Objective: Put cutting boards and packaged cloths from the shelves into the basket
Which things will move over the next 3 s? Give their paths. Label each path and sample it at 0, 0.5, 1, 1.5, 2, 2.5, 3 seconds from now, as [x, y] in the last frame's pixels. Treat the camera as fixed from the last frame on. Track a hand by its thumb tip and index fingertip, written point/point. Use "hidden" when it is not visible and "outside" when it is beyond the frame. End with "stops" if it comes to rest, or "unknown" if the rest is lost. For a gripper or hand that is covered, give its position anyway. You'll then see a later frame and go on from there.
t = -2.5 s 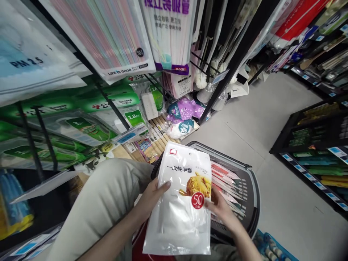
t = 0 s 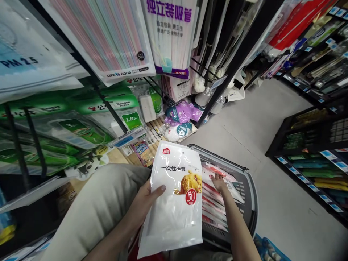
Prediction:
white disposable glove packs: [174, 199] [173, 190] [171, 188] [171, 191] [180, 207] [183, 253] outside
left hand: [167, 184]/[166, 177] [165, 180]/[164, 175] [163, 179]/[162, 174] [164, 180]/[162, 175] [174, 193]/[175, 183] outside/[180, 222] outside/[171, 223]
right hand: [212, 176]/[217, 174] [206, 169]/[209, 170] unknown

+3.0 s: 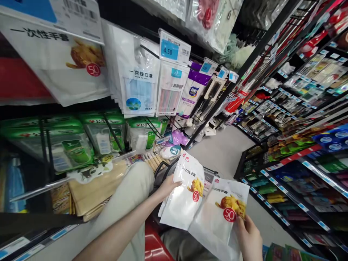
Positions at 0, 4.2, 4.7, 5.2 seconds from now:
white disposable glove packs: [183, 191] [177, 170] stops
left hand: [185, 184]/[184, 178] [175, 168]/[174, 168] stops

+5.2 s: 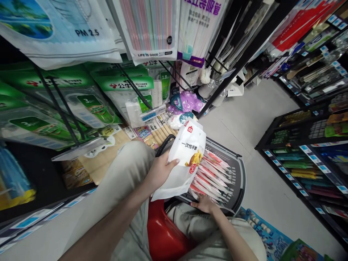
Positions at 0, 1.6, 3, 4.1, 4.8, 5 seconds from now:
white disposable glove packs: [183, 160] [178, 149] stops
left hand: [179, 159]/[179, 155] [174, 152]/[170, 145] [176, 154]/[173, 147] [176, 152]/[172, 146] [177, 150]/[173, 146] [178, 149]/[172, 145]

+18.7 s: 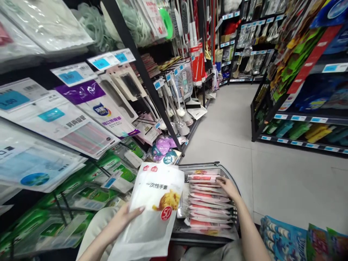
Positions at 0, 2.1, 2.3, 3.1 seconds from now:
right hand: [217, 180]/[215, 178] [219, 187]/[216, 188] [216, 186]/[213, 186] [204, 180]/[204, 178]

